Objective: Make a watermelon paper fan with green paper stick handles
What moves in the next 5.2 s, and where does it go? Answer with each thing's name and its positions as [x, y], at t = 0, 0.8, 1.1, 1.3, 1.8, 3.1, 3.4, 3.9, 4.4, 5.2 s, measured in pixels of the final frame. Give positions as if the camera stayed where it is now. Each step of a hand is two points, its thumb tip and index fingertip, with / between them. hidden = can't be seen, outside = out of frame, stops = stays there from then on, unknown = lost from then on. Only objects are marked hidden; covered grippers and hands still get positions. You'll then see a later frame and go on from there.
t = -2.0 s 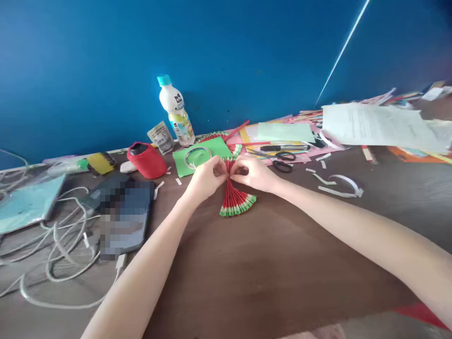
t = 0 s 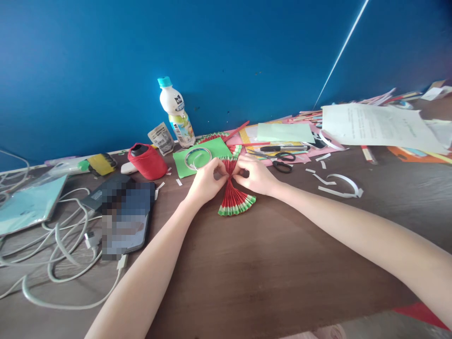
left hand: [225, 177]/[223, 175] [225, 180]/[221, 177] [226, 180]/[221, 176] [227, 179]/[221, 176] [226, 181]/[223, 176] [224, 180]/[224, 184] [224, 176]/[223, 181] [221, 171]/[226, 177] [219, 179]/[224, 173] [233, 185]/[227, 182]

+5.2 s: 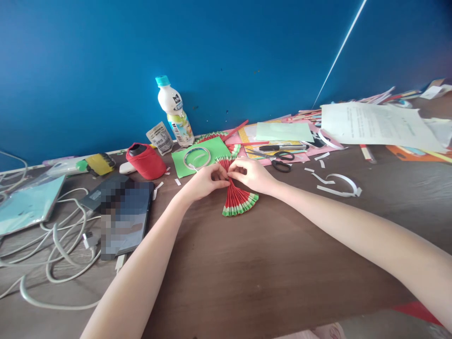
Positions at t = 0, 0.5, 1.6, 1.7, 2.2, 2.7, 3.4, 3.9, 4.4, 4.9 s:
black-handled scissors: [276, 160] [276, 160] [276, 160] [274, 160] [272, 158] [258, 166] [248, 169] [242, 171] stops
left hand: [232, 185]/[226, 181] [230, 177]/[227, 179] [228, 173]/[227, 177] stops
right hand: [228, 174]/[231, 177] [228, 174]/[232, 177] [265, 160]/[260, 158] [281, 166]/[274, 158] [287, 165]/[272, 157] [267, 175]/[262, 166] [260, 175]/[249, 168] [253, 176]/[241, 172] [251, 178]/[240, 171] [253, 181]/[241, 172]

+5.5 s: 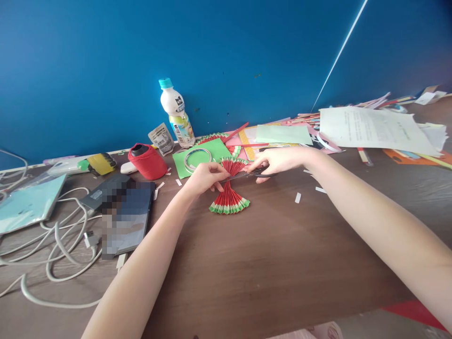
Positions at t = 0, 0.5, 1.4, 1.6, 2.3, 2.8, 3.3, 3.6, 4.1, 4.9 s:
black-handled scissors: [249, 173] [249, 174] [247, 173] [247, 174] [247, 174] [247, 174] [257, 166] [276, 151] [279, 153] [294, 155]
left hand: [231, 175]/[228, 178] [232, 174]/[227, 177] [232, 173]/[227, 177] [232, 173]/[227, 177] [233, 174]/[228, 177] [233, 174]/[229, 177] [226, 166]/[222, 171] [201, 174]/[199, 175] [192, 174]/[194, 170] [235, 181]/[225, 186]
right hand: [259, 185]/[244, 175] [258, 184]/[244, 176] [258, 184]/[241, 175] [257, 184]/[241, 175] [258, 185]/[241, 177] [256, 184]/[241, 177] [262, 175]/[250, 167] [278, 159]/[272, 154] [283, 164]/[286, 163] [244, 178]/[239, 181]

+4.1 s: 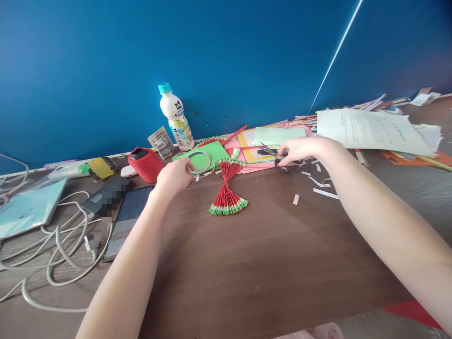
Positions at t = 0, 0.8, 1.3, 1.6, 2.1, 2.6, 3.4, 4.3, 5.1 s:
pleated watermelon paper fan: [227, 187] [229, 188] [229, 166] [236, 165] [239, 174] [241, 180] stops
black-handled scissors: [276, 156] [291, 159] stops
white double-sided tape roll: [199, 162] [199, 162] [199, 162] [199, 162] [197, 161] [208, 152] [240, 156] [217, 158] [216, 161]
left hand: [191, 177]/[194, 173] [233, 183]/[223, 188] [235, 169]/[228, 170] [219, 164]/[222, 164] [198, 173]/[199, 172] [205, 159]/[204, 159] [236, 183]/[243, 176] [232, 165]/[230, 155] [233, 164]/[230, 156]
right hand: [281, 166]/[284, 165] [242, 181]/[238, 183] [230, 162]/[230, 165] [234, 160]/[237, 161] [236, 175]/[240, 173] [236, 172]/[238, 166] [239, 154]/[238, 158] [237, 154]/[229, 140] [235, 159]/[226, 148]

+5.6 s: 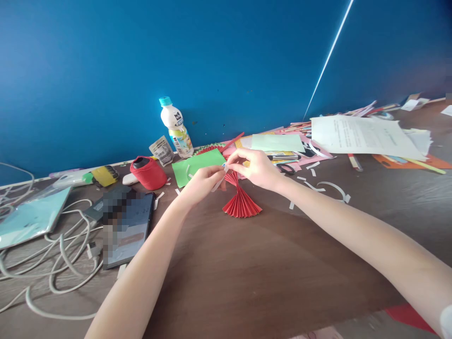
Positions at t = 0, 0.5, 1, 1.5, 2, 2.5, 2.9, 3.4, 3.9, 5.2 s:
pleated watermelon paper fan: [238, 189] [238, 189] [238, 189] [238, 189] [238, 189] [238, 189] [238, 189] [234, 179] [225, 179] [225, 183]
white double-sided tape roll: [213, 174] [204, 173] [191, 172] [186, 168] [194, 166] [194, 164] [189, 173] [188, 178] stops
strip of white tape: hidden [225, 162] [220, 156] [212, 168] [218, 181] [218, 189] [227, 160] [232, 137] [223, 133] [232, 167]
left hand: [227, 172]/[229, 185] [214, 172]/[214, 183] [202, 168]/[206, 175] [198, 165]/[204, 166] [204, 166]/[213, 162] [196, 164]/[202, 162] [193, 179]/[195, 167] [215, 180]/[219, 184] [228, 172]/[233, 168] [226, 164]/[234, 167]
right hand: [229, 166]/[230, 168] [237, 151]/[239, 153] [241, 141]/[244, 144] [229, 175]/[233, 172] [230, 191]/[233, 187] [230, 185]/[232, 184] [236, 161]/[230, 147] [234, 176]/[225, 143] [224, 176]/[226, 134] [237, 159]/[230, 129]

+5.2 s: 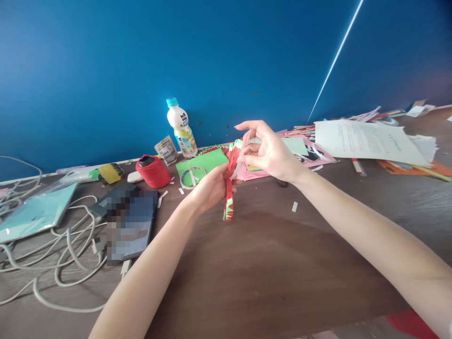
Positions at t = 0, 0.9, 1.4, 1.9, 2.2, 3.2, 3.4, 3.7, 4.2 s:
left hand: [231, 164]/[239, 168] [228, 187]/[238, 171] [238, 184]/[241, 172] [228, 186]/[238, 173] [230, 187]/[238, 174] [236, 183]/[241, 174] [239, 183]/[242, 174] [242, 182]/[242, 176] [243, 182]/[245, 175]

